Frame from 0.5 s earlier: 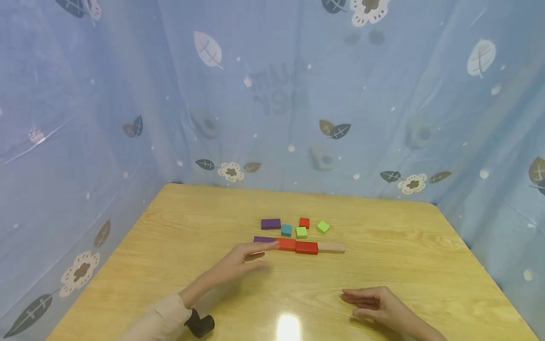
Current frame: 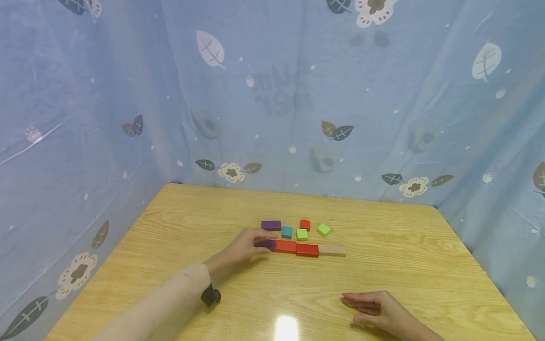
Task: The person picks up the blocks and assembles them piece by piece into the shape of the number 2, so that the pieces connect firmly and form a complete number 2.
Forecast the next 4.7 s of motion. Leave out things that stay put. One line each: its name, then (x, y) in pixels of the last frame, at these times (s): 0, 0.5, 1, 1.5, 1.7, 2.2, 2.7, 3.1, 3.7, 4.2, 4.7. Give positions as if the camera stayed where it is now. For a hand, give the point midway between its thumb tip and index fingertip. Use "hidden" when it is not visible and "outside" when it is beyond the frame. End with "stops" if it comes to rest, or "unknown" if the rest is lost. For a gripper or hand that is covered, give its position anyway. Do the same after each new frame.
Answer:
purple rectangular block: (266, 244) (266, 244) (266, 246) (264, 245) (264, 243) (260, 242) (264, 250) (270, 262) (286, 282) (289, 293) (289, 293)
left hand: (276, 247) (276, 248) (274, 247) (263, 248) (264, 245) (260, 246) (263, 253) (270, 265) (285, 286) (288, 297) (288, 297)

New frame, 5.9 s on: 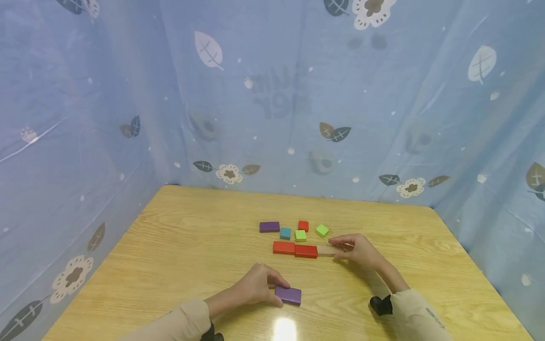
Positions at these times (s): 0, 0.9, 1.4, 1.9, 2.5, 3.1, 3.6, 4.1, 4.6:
natural wood rectangular block: (330, 251) (340, 253) (340, 265) (332, 289) (321, 297) stops
right hand: (334, 252) (347, 254) (348, 268) (340, 291) (328, 300) (321, 300) stops

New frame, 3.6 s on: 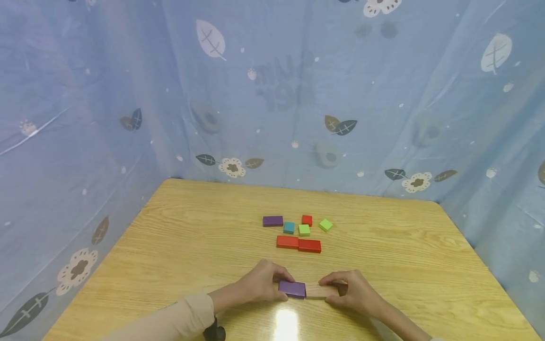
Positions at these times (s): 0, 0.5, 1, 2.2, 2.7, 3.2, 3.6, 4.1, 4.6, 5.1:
orange-red rectangular block: (288, 242) (288, 242) (288, 242) (290, 242) (283, 240) (284, 243) (293, 258) (297, 264) (293, 267) (294, 268)
left hand: (292, 294) (291, 293) (294, 286) (291, 245) (284, 243) (284, 248) (293, 264) (297, 270) stops

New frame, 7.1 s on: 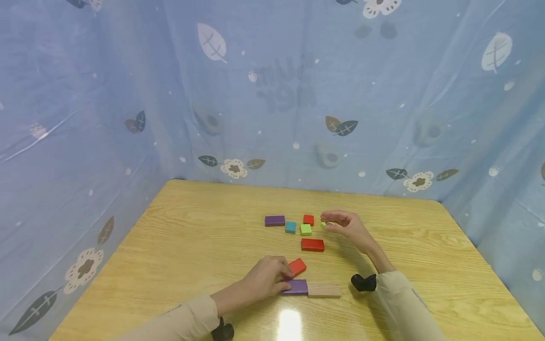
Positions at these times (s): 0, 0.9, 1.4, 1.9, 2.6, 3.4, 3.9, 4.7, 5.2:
right hand: (326, 222) (316, 246) (322, 244) (324, 247) (318, 256) (315, 254) (313, 251) (310, 251) (328, 216)

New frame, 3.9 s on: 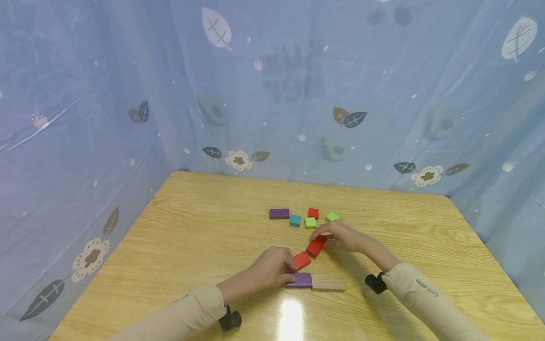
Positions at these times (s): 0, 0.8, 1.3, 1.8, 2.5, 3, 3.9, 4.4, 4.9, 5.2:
lime green square block: (332, 217) (332, 217) (332, 217) (332, 217) (333, 216) (335, 216) (332, 214) (326, 226) stops
right hand: (318, 245) (315, 246) (333, 211) (335, 205) (331, 215) (334, 218) (331, 215) (324, 227) (325, 230) (328, 230)

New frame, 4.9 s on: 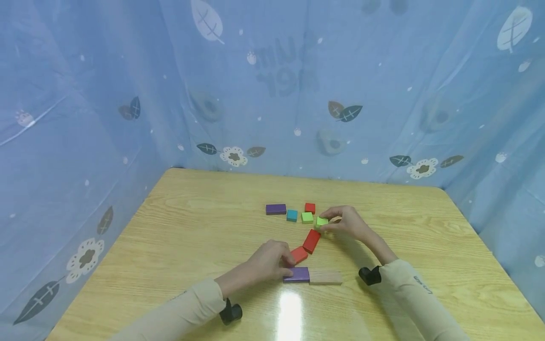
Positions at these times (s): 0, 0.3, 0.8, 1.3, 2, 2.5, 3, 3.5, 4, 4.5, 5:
lime green square block: (307, 217) (307, 217) (307, 217) (307, 217) (306, 217) (310, 209) (324, 204) (326, 212) (322, 215) stops
right hand: (322, 225) (324, 225) (322, 228) (322, 229) (306, 218) (310, 210) (327, 203) (328, 212) (323, 217) stops

